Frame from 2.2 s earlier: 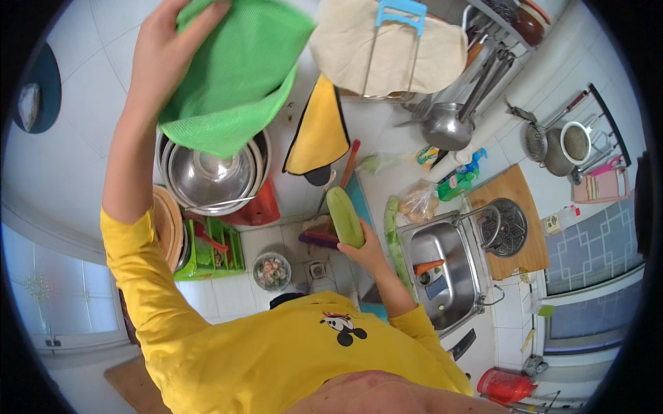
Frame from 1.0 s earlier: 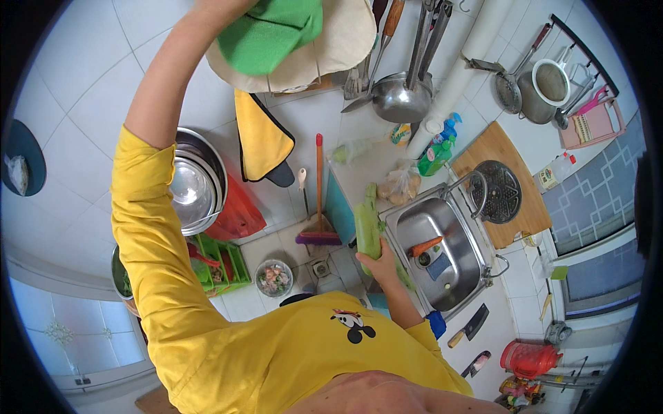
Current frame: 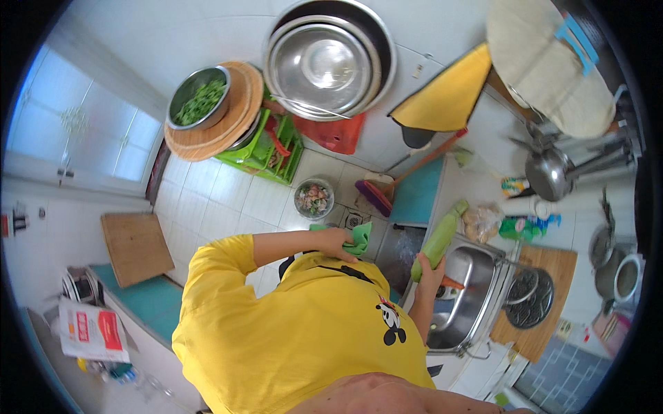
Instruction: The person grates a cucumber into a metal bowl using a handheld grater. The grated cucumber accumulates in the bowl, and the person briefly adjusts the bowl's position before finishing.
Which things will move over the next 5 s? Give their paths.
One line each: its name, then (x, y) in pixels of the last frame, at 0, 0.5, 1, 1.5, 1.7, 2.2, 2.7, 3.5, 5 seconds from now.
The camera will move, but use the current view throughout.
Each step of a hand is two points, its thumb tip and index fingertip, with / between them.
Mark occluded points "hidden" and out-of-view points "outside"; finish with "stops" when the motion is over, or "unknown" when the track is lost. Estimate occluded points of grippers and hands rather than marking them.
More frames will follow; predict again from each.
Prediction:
green cloth: (352, 239) (271, 127) (248, 80) (241, 64) (241, 64) (241, 64) (257, 59) (239, 67) (239, 67)
pale green cucumber: (435, 246) (421, 228) (423, 233) (418, 226) (415, 221) (424, 240) (421, 236) (411, 228) (379, 55)
left hand: (354, 263)/(347, 248) (261, 124)/(260, 118) (257, 92)/(246, 90) (283, 74)/(268, 51) (309, 35)/(308, 9) (255, 55)/(253, 50) (256, 68)/(261, 61) (303, 32)/(300, 12) (280, 53)/(290, 35)
right hand: (420, 255)/(435, 245) (407, 239)/(422, 229) (407, 243)/(422, 233) (403, 237)/(418, 227) (401, 234)/(418, 222) (409, 248)/(424, 240) (406, 247)/(421, 238) (395, 241)/(413, 229) (364, 91)/(381, 53)

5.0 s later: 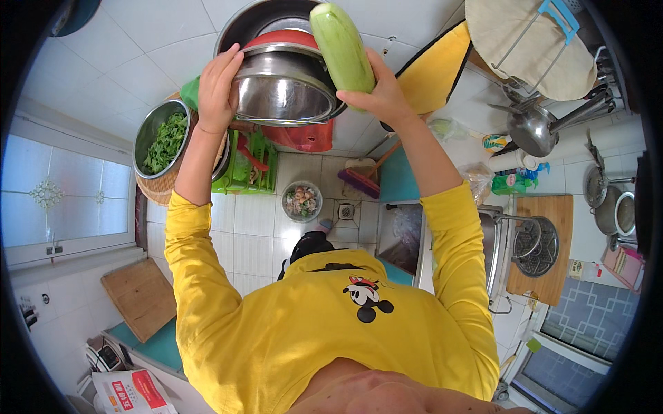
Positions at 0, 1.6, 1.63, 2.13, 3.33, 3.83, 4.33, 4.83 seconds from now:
pale green cucumber: (343, 52) (451, 282) (450, 285) (448, 314) (429, 350) (442, 359) (435, 369) (439, 354)
steel bowl with red exterior: (283, 64) (427, 279) (427, 281) (433, 296) (453, 294) (434, 324) (433, 328) (440, 346)
small steel bowl: (282, 91) (297, 93) stops
left hand: (237, 73)/(243, 53) (305, 137)/(312, 104) (307, 152)/(314, 119) (362, 219)/(372, 199) (444, 273)/(445, 267) (425, 305)/(427, 298) (419, 313)/(422, 303) (436, 327)/(436, 316)
right hand: (336, 95)/(344, 49) (436, 295)/(462, 285) (435, 298)/(461, 289) (432, 322)/(456, 319) (437, 348)/(432, 350) (445, 361)/(445, 357) (437, 372)/(440, 368) (440, 360)/(442, 357)

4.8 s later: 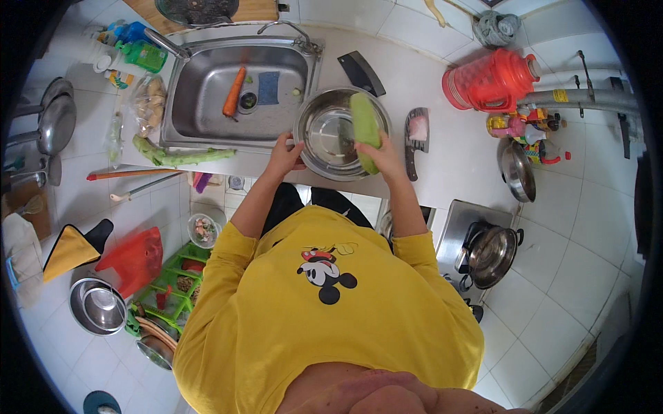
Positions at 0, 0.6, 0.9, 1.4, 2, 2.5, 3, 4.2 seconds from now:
pale green cucumber: (366, 130) (355, 126) (345, 126) (344, 124) (345, 125) (345, 125) (345, 125) (379, 145)
pink handheld grater: hidden hidden hidden hidden hidden outside (324, 148) (340, 137)
left hand: (301, 143)/(293, 136) (238, 146)/(238, 139) (224, 112)/(225, 101) unknown
right hand: (358, 145)/(367, 131) (345, 145)/(366, 124) (335, 147)/(356, 125) (334, 137)/(354, 116) (350, 165)/(368, 148) (321, 137)/(322, 123) (338, 154)/(334, 133) (392, 155)/(382, 135)

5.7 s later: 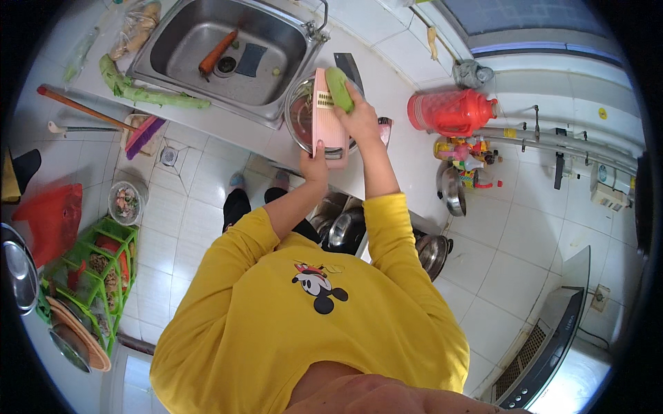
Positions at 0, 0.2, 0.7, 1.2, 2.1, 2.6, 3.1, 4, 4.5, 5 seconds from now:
pale green cucumber: (340, 90) (338, 140) (341, 140) (344, 135) (342, 139) (342, 139) (343, 132) (340, 132) (339, 102) (336, 95)
right hand: (338, 117)/(348, 90) (341, 157)/(349, 128) (344, 157)/(350, 127) (348, 150)/(352, 122) (346, 151)/(349, 123) (344, 152)/(350, 123) (346, 147)/(351, 119) (342, 155)/(349, 124) (339, 121)/(348, 94) (337, 117)/(343, 93)

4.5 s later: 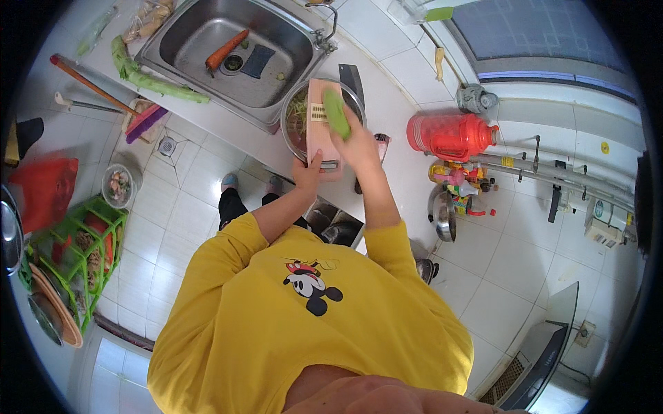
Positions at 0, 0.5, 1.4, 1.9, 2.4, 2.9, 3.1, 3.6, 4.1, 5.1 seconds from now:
pale green cucumber: (336, 113) (333, 106) (328, 103) (324, 106) (332, 150) (326, 99) (331, 139) (334, 110) (328, 91) (325, 121)
right hand: (333, 132)/(345, 106) (332, 128)/(341, 104) (326, 121)/(335, 98) (321, 123)/(332, 102) (330, 172)/(342, 142) (324, 117)/(336, 94) (329, 156)/(340, 129) (328, 130)/(343, 107) (323, 110)/(336, 88) (320, 136)/(335, 114)

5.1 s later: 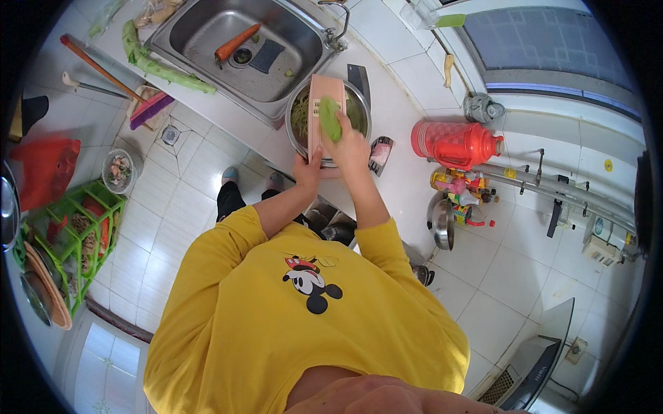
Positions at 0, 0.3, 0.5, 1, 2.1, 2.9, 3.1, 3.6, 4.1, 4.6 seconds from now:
pale green cucumber: (330, 119) (339, 101) (333, 145) (334, 140) (337, 96) (365, 121) (359, 117) (353, 129) (353, 134) (332, 130)
right hand: (324, 134)/(340, 113) (332, 119)/(349, 97) (329, 159)/(343, 135) (328, 150)/(344, 129) (330, 114)/(347, 95) (364, 120)/(371, 118) (360, 112)/(362, 116) (344, 116)/(341, 120) (354, 143)/(366, 127) (326, 143)/(344, 131)

